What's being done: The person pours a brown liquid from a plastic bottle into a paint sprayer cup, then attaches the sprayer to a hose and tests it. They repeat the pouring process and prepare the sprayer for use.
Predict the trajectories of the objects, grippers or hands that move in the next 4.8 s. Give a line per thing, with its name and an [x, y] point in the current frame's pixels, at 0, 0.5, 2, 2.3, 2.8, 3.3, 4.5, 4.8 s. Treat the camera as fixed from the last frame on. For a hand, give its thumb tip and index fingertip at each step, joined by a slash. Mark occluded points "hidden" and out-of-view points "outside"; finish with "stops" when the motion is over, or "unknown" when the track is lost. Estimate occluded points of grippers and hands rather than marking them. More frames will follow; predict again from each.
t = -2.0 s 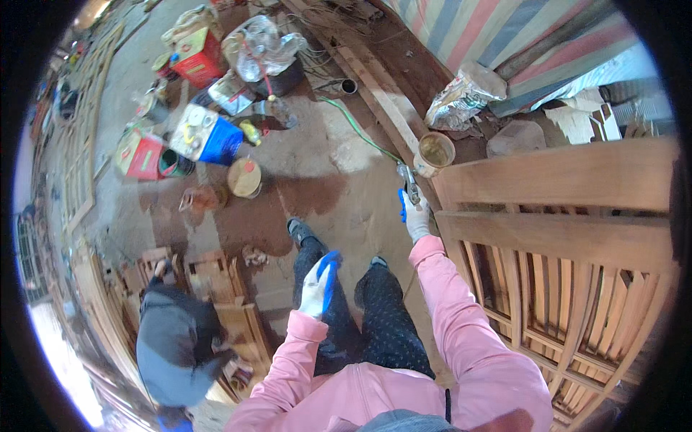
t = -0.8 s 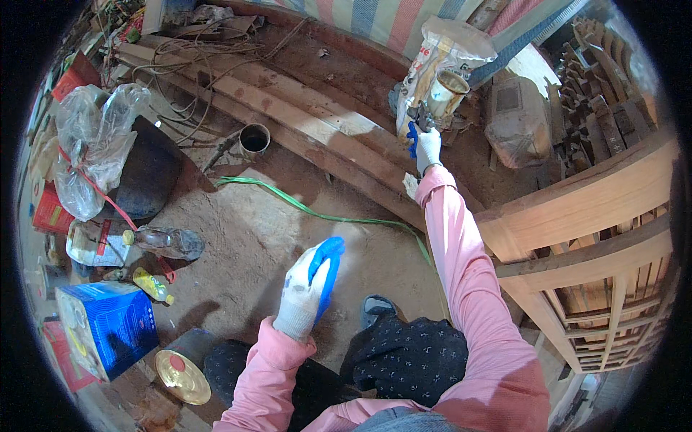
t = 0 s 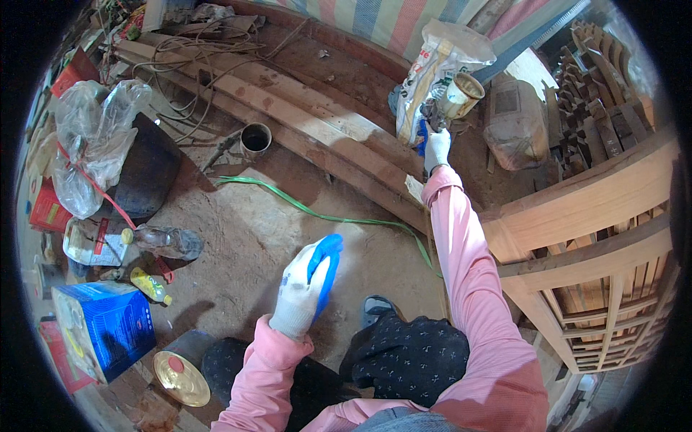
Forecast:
metal spray gun with paint cup: [444, 109] [444, 108] [350, 214] [325, 201] [240, 281] [237, 251] [217, 265] [208, 261]
large brown-stained plastic bottle with handle: [155, 413] [155, 413] [155, 413] [155, 413] [155, 413] [155, 413] outside outside
left hand: [331, 262]/[338, 246] [333, 264]/[337, 245] [262, 254]/[266, 229] [212, 270]/[206, 245] [134, 396]/[100, 383] outside outside outside
right hand: [423, 121]/[423, 120] [419, 128]/[420, 124] [329, 248]/[323, 228] [309, 259]/[300, 238] [262, 314]/[258, 305] [258, 294]/[252, 287] [235, 316]/[237, 312] [226, 309]/[229, 303]

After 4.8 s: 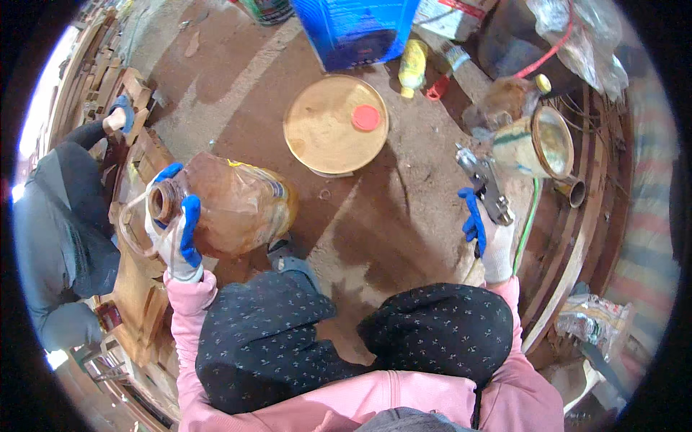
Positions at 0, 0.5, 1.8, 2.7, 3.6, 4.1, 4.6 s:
metal spray gun with paint cup: [505, 168] [514, 203] [531, 214] stops
large brown-stained plastic bottle with handle: [227, 206] [290, 211] [279, 204] [274, 212] [276, 213] [266, 194] [272, 194]
left hand: [192, 198]/[171, 173] [250, 219]/[218, 177] [275, 221]/[244, 175] [300, 258]/[246, 182] [303, 251]/[252, 186] [301, 236]/[243, 173] [293, 233]/[245, 168]
right hand: [471, 199]/[467, 196] [486, 221]/[489, 218] [518, 173]/[543, 149] outside [324, 217]/[278, 159] [295, 221]/[263, 159] [296, 218]/[271, 153]

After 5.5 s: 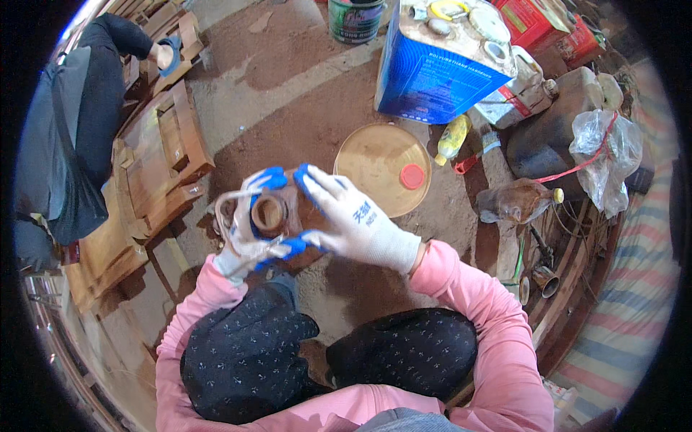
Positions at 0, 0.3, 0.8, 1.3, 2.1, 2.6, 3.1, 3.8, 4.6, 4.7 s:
large brown-stained plastic bottle with handle: [283, 221] [309, 223] [310, 247] [312, 247] [319, 241] [313, 238] [304, 243] [303, 224] [294, 223] [289, 226]
left hand: [299, 250]/[276, 178] [318, 250]/[302, 195] [313, 285]/[313, 236] [358, 300]/[364, 244] [291, 293]/[281, 202] [280, 272]/[269, 185] [270, 301]/[259, 207] [242, 275]/[258, 273] [279, 289]/[276, 295] [276, 292]/[271, 294]
right hand: [309, 238]/[305, 174] [417, 178]/[426, 141] [417, 190]/[419, 171] [448, 141]/[445, 119] [401, 335]/[399, 316] [414, 339]/[415, 328] [425, 295]/[423, 281] [406, 339]/[409, 316] outside outside

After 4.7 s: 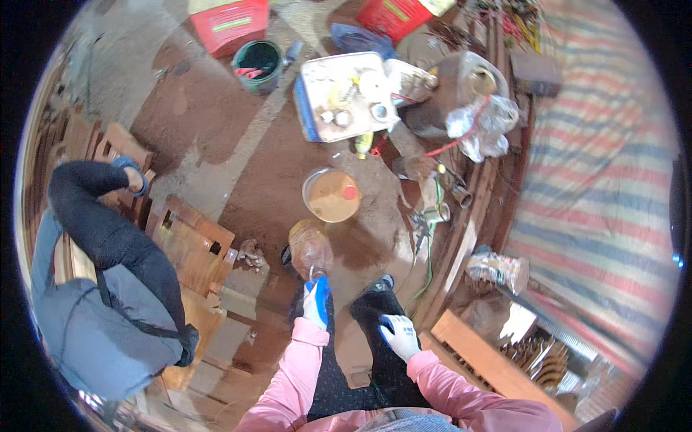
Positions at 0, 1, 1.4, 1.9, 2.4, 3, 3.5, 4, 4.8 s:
large brown-stained plastic bottle with handle: [310, 249] [351, 267] [384, 268] [328, 229] [229, 143] [230, 128] [239, 146] [284, 196] [366, 264]
left hand: [322, 279]/[321, 281] [354, 305]/[350, 304] [391, 307]/[386, 308] [371, 294]/[368, 288] [260, 182]/[262, 183] [224, 149]/[236, 161] [245, 178]/[248, 183] [239, 227]/[248, 235] [337, 309]/[336, 312]
right hand: [381, 328]/[383, 317] [379, 332]/[379, 333] [408, 320]/[401, 326] [405, 266]/[398, 279] [379, 239]/[376, 252] [356, 241]/[357, 250] [357, 261]/[357, 268] [380, 301]/[372, 311] [399, 328]/[391, 337]

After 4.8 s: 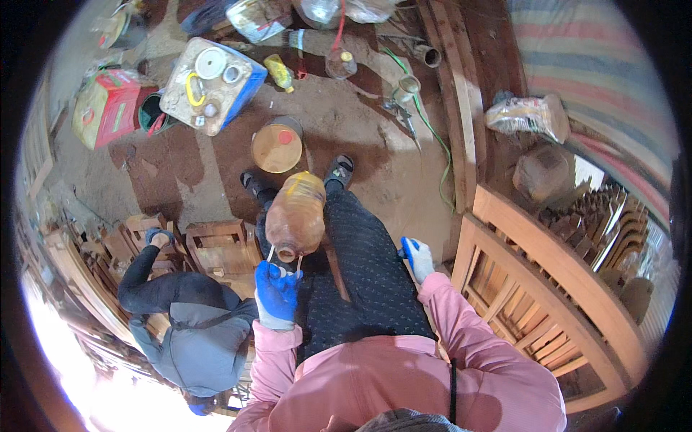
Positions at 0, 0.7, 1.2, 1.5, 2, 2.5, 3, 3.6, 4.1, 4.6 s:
large brown-stained plastic bottle with handle: [295, 216] [308, 218] [307, 223] [295, 229] [282, 235] [297, 231] [308, 220] [300, 207] [307, 218] [364, 169]
left hand: [281, 269]/[281, 272] [301, 272]/[295, 271] [297, 266]/[302, 273] [319, 267]/[321, 271] [304, 253]/[317, 252] [325, 233]/[334, 226] [355, 214]/[351, 215] [359, 222]/[353, 215] [323, 285]/[320, 276] [305, 280]/[300, 268]
right hand: [403, 241]/[401, 251] [385, 266]/[381, 276] [399, 260]/[395, 268] [407, 246]/[406, 256] [422, 216]/[423, 228] [419, 186]/[425, 196] [373, 172]/[376, 178] [370, 245]/[361, 221] [350, 233]/[365, 232] [406, 166]/[419, 188]

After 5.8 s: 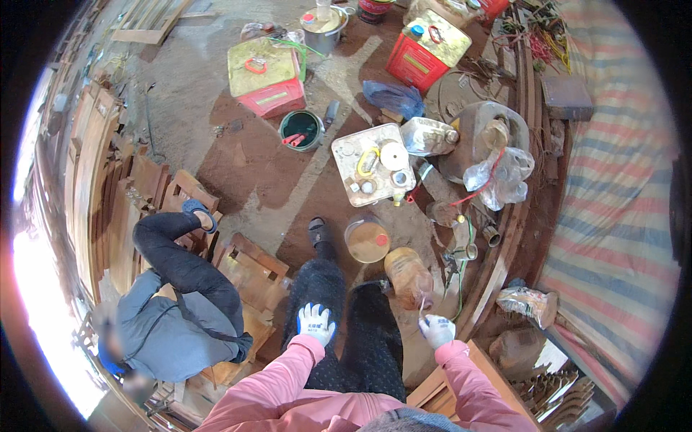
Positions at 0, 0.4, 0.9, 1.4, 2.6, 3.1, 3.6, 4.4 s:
large brown-stained plastic bottle with handle: [409, 278] [433, 284] [423, 290] [415, 290] [425, 291] [419, 299] [426, 294] [409, 279]
left hand: [332, 326]/[326, 311] [331, 323]/[326, 310] [325, 323]/[321, 309] [322, 323]/[319, 309] [316, 320]/[316, 307] [320, 322]/[319, 310] [323, 323]/[321, 310] [380, 165]/[403, 143]
right hand: [419, 321]/[426, 325] [438, 319]/[440, 325] [426, 322]/[426, 330] [417, 320]/[417, 326] [418, 319]/[415, 327] [414, 325]/[410, 332] [425, 318]/[422, 325] [422, 318]/[418, 327]

